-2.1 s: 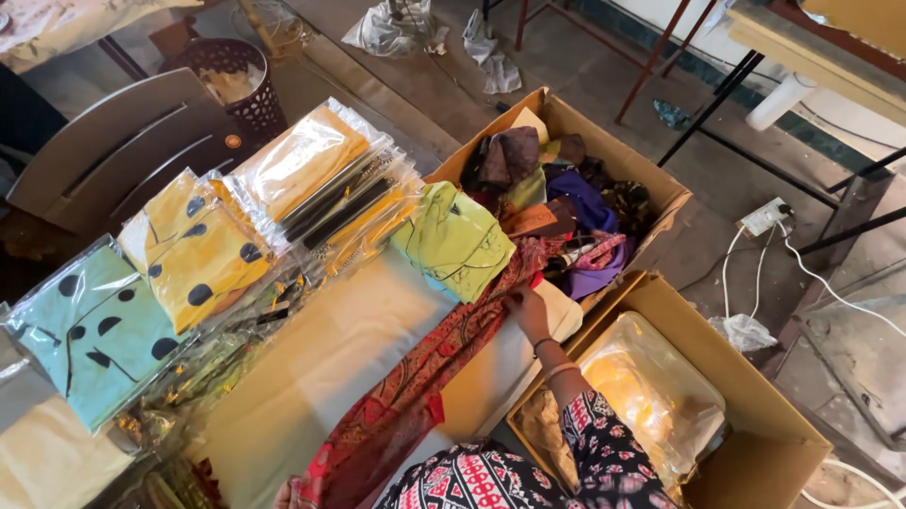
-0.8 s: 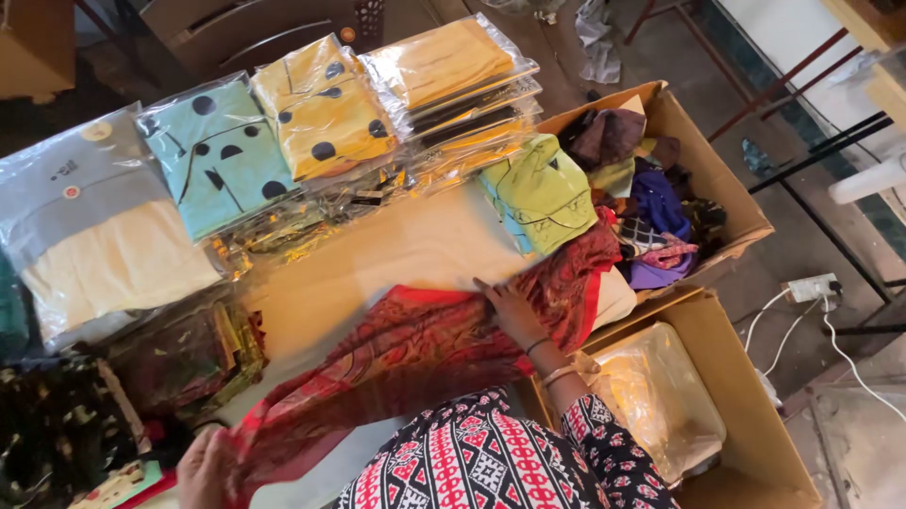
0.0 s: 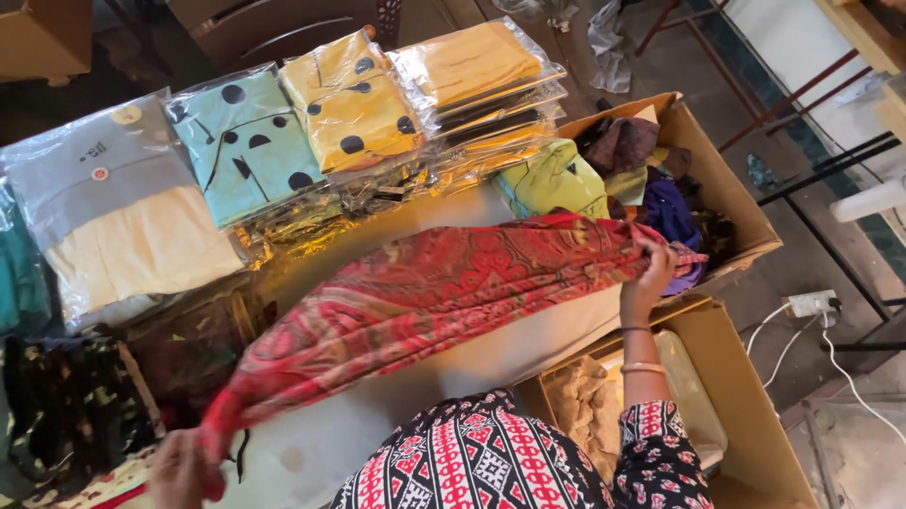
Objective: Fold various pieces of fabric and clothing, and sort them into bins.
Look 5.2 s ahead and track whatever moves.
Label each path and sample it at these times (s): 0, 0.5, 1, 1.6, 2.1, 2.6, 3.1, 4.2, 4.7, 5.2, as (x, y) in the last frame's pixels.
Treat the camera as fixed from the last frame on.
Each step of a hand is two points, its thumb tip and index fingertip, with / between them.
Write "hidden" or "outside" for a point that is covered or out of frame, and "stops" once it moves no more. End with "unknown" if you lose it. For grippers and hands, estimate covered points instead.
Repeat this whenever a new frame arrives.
red paisley scarf: (432, 290) (451, 330) (450, 330) (479, 332) (471, 328) (467, 327) (472, 331) (463, 334) (466, 324) (468, 322)
left hand: (192, 434)/(202, 443) (312, 435)/(303, 432) (301, 429)/(298, 422) (346, 357)/(345, 350) (370, 404)/(367, 395) (357, 411)/(356, 402) (351, 418)/(348, 403) (361, 406)/(363, 399) (373, 417)/(373, 408) (376, 408)/(378, 394)
right hand: (635, 262)/(639, 242) (609, 304)/(611, 290) (525, 313)/(531, 292) (429, 326)/(422, 311) (366, 367)/(360, 352) (368, 346)/(367, 340) (390, 354)/(389, 348) (388, 378)/(378, 380) (403, 380)/(392, 377) (404, 371)/(394, 367)

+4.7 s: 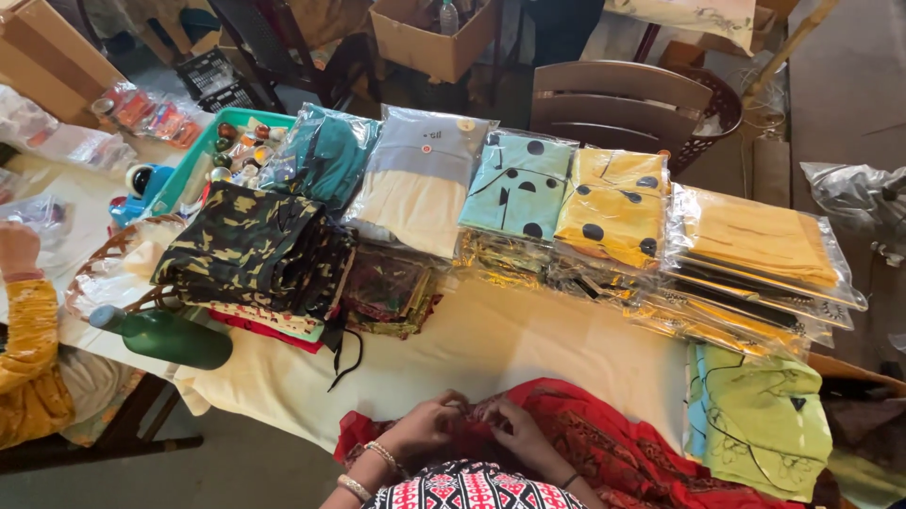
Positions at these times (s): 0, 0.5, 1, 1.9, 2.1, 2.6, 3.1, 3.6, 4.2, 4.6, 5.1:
red paisley scarf: (580, 438) (583, 438) (589, 444) (598, 451) (602, 454) (603, 457) (602, 450) stops
left hand: (451, 436)/(455, 430) (457, 432)/(467, 423) (455, 422)/(460, 416) (470, 423)/(478, 416) (466, 411)/(472, 406) (463, 402)/(468, 396) (460, 389)/(467, 379) (458, 382)/(463, 369) (461, 377)/(461, 369) (466, 375)/(468, 362) (466, 371)/(464, 364)
right hand: (491, 431)/(486, 420) (497, 424)/(493, 415) (489, 432)/(485, 409) (484, 422)/(480, 404) (487, 416)/(481, 400) (491, 365)/(487, 369) (500, 352)/(497, 359) (481, 361)/(478, 363) (483, 361)/(484, 357) (480, 369)/(479, 365) (480, 370)/(478, 365)

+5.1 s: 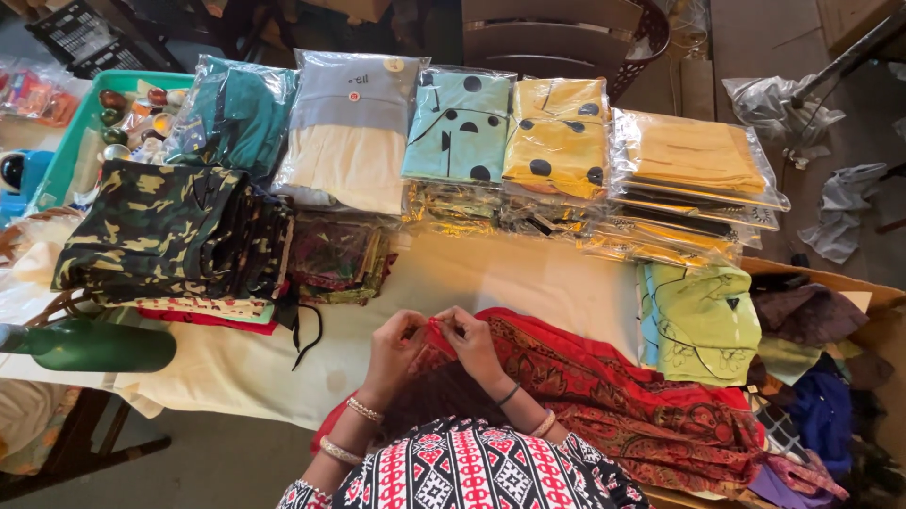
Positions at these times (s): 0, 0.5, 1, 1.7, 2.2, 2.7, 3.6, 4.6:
red paisley scarf: (559, 379) (558, 378) (559, 379) (560, 380) (564, 380) (574, 384) (542, 395) (492, 380)
left hand: (426, 329)/(422, 323) (424, 329)/(422, 321) (426, 333)/(418, 328) (428, 337)/(425, 318) (423, 343)/(422, 341) (382, 330)/(380, 328) (331, 319)/(326, 318) (256, 307)/(248, 316)
right hand: (440, 326)/(437, 321) (439, 325)/(438, 321) (439, 327)/(434, 322) (438, 331)/(433, 326) (434, 335)/(437, 323) (455, 342)/(452, 331) (491, 350)/(493, 342) (572, 358)/(576, 354)

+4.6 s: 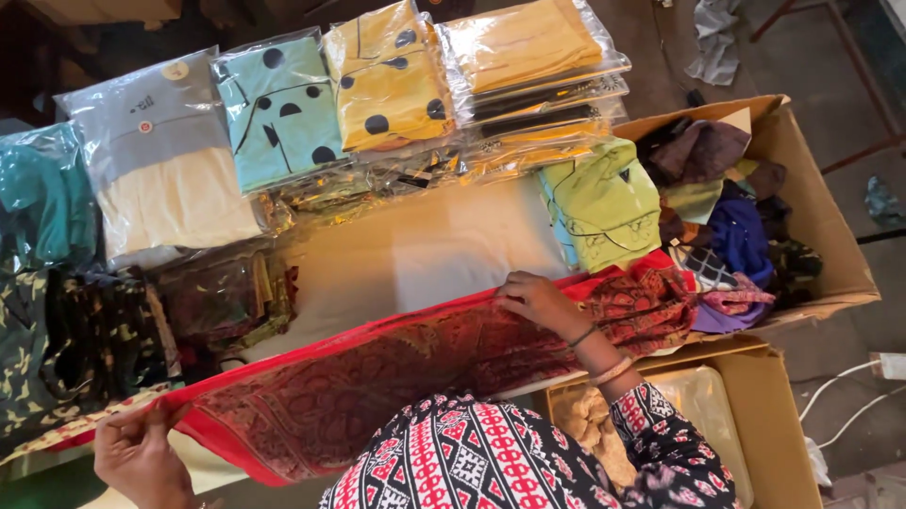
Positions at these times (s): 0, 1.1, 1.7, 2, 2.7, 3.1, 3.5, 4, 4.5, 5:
red paisley scarf: (432, 361) (474, 322) (424, 344) (397, 343) (375, 354) (376, 353) (377, 352) (376, 351) (374, 351) (361, 332)
left hand: (156, 405)/(151, 418) (379, 360)/(375, 323) (326, 348)/(336, 331) (298, 343)/(299, 329) (246, 376)/(246, 368) (251, 382)/(249, 375) (255, 382)/(252, 375) (256, 381)/(255, 373) (246, 386)/(244, 375) (221, 366)/(225, 349)
right hand: (500, 304)/(503, 299) (399, 342)/(402, 333) (470, 326)/(466, 324) (477, 295)/(468, 296) (490, 286)/(484, 288) (485, 276)/(475, 274) (484, 276)/(479, 272) (485, 280)/(485, 277) (487, 278)/(488, 273) (525, 242)/(525, 238)

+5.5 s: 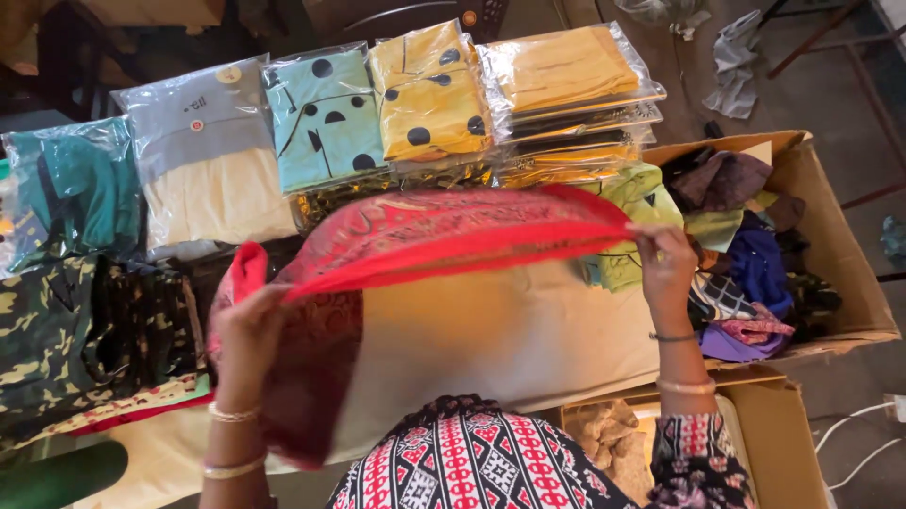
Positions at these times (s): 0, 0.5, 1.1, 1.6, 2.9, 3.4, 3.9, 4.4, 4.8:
red paisley scarf: (403, 252) (463, 307) (423, 313) (406, 322) (409, 325) (414, 325) (411, 322) (424, 289) (411, 300)
left hand: (288, 306)/(291, 291) (441, 395)/(446, 392) (408, 346)/(412, 334) (405, 328)/(407, 297) (411, 330)/(410, 311) (420, 323)/(422, 313) (423, 315)/(429, 306) (351, 322)/(366, 309) (289, 343)/(280, 333)
right hand: (635, 236)/(634, 226) (676, 307)/(679, 299) (497, 297)/(492, 290) (413, 340)/(418, 330) (432, 329)/(430, 311) (433, 329)/(428, 315) (451, 315)/(454, 302) (522, 302)/(520, 295) (552, 296)/(545, 291)

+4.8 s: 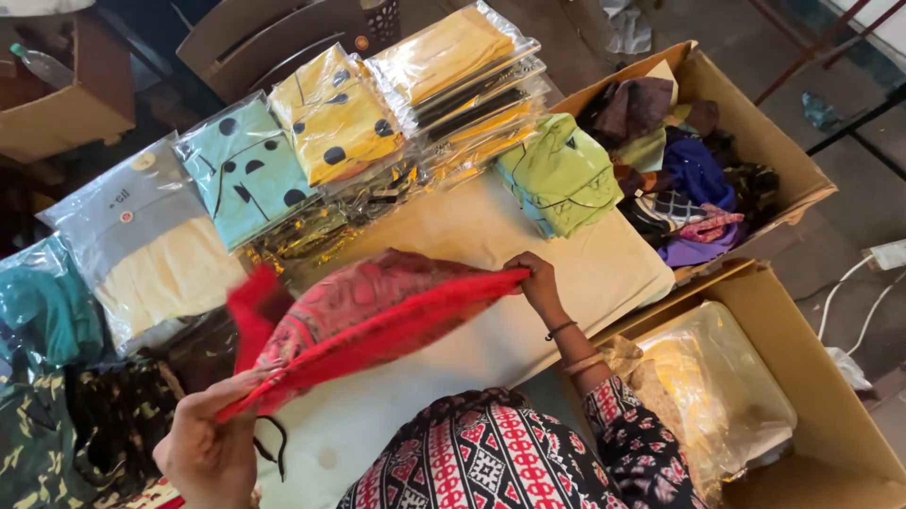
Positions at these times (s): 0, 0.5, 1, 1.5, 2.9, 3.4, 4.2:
red paisley scarf: (375, 318) (387, 300) (415, 287) (383, 264) (434, 321) (397, 260) (455, 322)
left hand: (254, 393)/(242, 387) (281, 369)/(272, 363) (309, 358)/(305, 355) (194, 322)/(190, 336) (350, 469)/(353, 456) (256, 385)/(249, 379) (388, 474)/(390, 461)
right hand: (518, 271)/(509, 268) (535, 286)/(525, 277) (570, 265)/(565, 257) (569, 223)/(558, 211) (604, 308)/(593, 299) (595, 178)/(595, 174) (625, 331)/(611, 321)

